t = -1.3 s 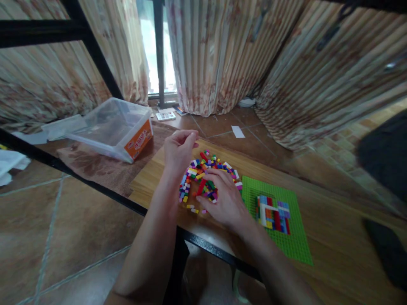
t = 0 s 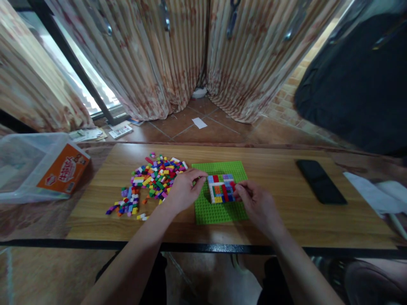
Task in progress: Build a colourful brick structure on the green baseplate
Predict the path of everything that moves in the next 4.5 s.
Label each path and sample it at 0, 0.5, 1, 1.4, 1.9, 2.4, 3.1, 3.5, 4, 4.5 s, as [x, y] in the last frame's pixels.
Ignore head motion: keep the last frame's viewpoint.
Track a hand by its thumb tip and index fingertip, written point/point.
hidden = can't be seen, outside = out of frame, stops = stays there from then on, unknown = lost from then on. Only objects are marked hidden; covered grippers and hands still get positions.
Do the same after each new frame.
long red brick: [233, 186] [225, 191] [216, 190] stops
left hand: [205, 178]/[210, 180] [212, 184]/[217, 185] [210, 184]/[216, 186] [209, 185]/[217, 185] [210, 184]/[216, 186] [212, 185]/[215, 184] [217, 200]/[218, 187] [215, 201]/[218, 185] [224, 201]/[224, 187] [197, 175]/[199, 171]
right hand: [236, 185]/[234, 191] [227, 190]/[224, 189] [220, 193]/[218, 194] [218, 194]/[217, 196] [218, 196]/[213, 198] [218, 194]/[213, 197] [243, 180]/[241, 179] [224, 188]/[231, 176] [227, 188]/[235, 176] [227, 188]/[237, 178]

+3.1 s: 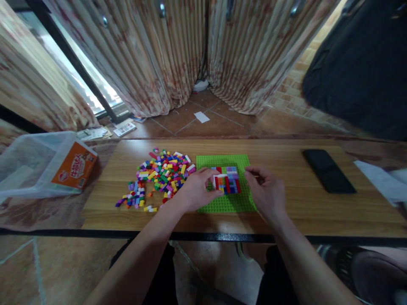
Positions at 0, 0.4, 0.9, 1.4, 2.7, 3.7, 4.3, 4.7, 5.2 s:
left hand: [220, 191]/[221, 179] [218, 193]/[221, 178] [227, 193]/[227, 179] [200, 168]/[201, 164] [157, 163]/[163, 156] [159, 166]/[162, 166] [159, 167]/[161, 168] [179, 164]/[183, 164] [165, 163]/[167, 163]
right hand: [246, 171]/[243, 170] [227, 179]/[234, 168] [230, 180]/[238, 169] [230, 180]/[240, 170] [231, 179]/[240, 170] [229, 179]/[238, 168] stops

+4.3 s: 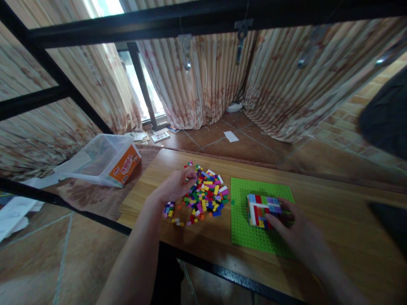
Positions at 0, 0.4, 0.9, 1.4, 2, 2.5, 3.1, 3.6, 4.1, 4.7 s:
small lilac brick: hidden hidden [196, 176] [242, 194] [266, 209] [286, 211] [276, 211] stops
left hand: [195, 181]/[196, 183] [214, 182]/[217, 183] [201, 178]/[202, 178] [241, 196]/[243, 195] [261, 211]/[263, 210] [250, 202]/[253, 201] [249, 204]/[253, 203] [249, 206]/[253, 203] [250, 206]/[254, 205] [241, 199]/[248, 198]
right hand: [266, 211]/[276, 200] [267, 212]/[277, 201] [269, 210]/[276, 200] [293, 204]/[286, 200] [266, 213]/[260, 207] [290, 213]/[283, 211] [278, 215]/[271, 214] [279, 212]/[277, 212] [272, 208]/[278, 211] [291, 201]/[289, 210]

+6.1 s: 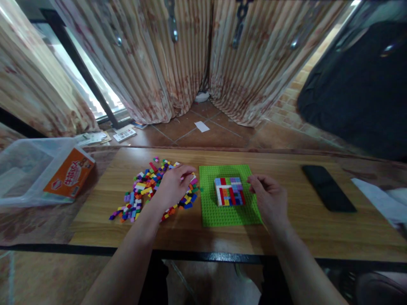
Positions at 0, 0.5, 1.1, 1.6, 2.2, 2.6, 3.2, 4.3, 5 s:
yellow brick: hidden [229, 193] [243, 186] [242, 194] [239, 192] [240, 193] [242, 194] [241, 197] [241, 197]
left hand: [193, 176]/[198, 175] [231, 190]/[227, 183] [223, 186]/[222, 184] [220, 189]/[222, 187] [221, 189]/[222, 189] [220, 189]/[222, 189] stops
right hand: [249, 177]/[248, 182] [226, 198]/[224, 190] [248, 187]/[244, 188] [245, 191]/[245, 198] [243, 194]/[238, 192] [245, 194]/[238, 193] [241, 193]/[239, 191] [241, 190]/[239, 186] [238, 187]/[240, 187]

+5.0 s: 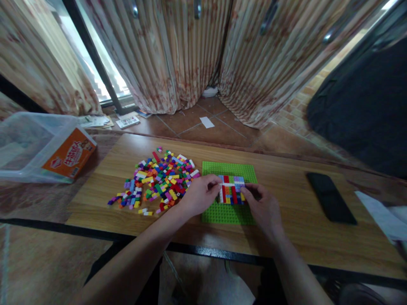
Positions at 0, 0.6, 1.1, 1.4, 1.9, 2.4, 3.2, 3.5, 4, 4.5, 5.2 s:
small white brick: hidden hidden [193, 174] [193, 174] [193, 174] [195, 172] [200, 171] [222, 181] [233, 190] [250, 190] [247, 190]
left hand: [220, 187]/[225, 189] [209, 175]/[212, 175] [171, 168]/[175, 170] [170, 181]/[179, 177] [164, 178]/[178, 178] [196, 174]/[197, 176] [197, 170]/[198, 172] [221, 183]/[221, 183] [231, 191]/[234, 183] [217, 179]/[221, 173] [217, 183]/[222, 180]
right hand: [241, 186]/[242, 187] [250, 184]/[246, 186] [257, 180]/[250, 184] [250, 183]/[246, 184] [246, 186]/[244, 185] [245, 187]/[242, 186] [260, 182]/[255, 181] [252, 185]/[247, 182] [238, 194]/[232, 190] [255, 193]/[249, 191] [247, 190]/[241, 191]

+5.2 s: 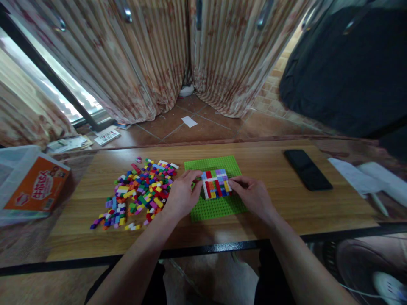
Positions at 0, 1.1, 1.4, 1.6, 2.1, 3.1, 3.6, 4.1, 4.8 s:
magenta brick: [181, 180] [181, 180] [180, 181] [180, 181] [179, 178] [206, 189] [210, 196] [229, 187] [225, 188]
left hand: [200, 182]/[204, 178] [171, 172]/[179, 169] [176, 182]/[184, 183] [178, 183]/[184, 184] [179, 178]/[182, 182] [207, 188]/[207, 181] [212, 192]/[214, 181] [209, 186]/[208, 180] [205, 185]/[207, 181]
right hand: [229, 182]/[225, 184] [232, 177]/[230, 186] [229, 178]/[228, 184] [229, 179]/[228, 184] [230, 178]/[228, 182] [211, 195]/[206, 187] [210, 201]/[206, 192] [226, 193]/[224, 184] [222, 192]/[221, 186]

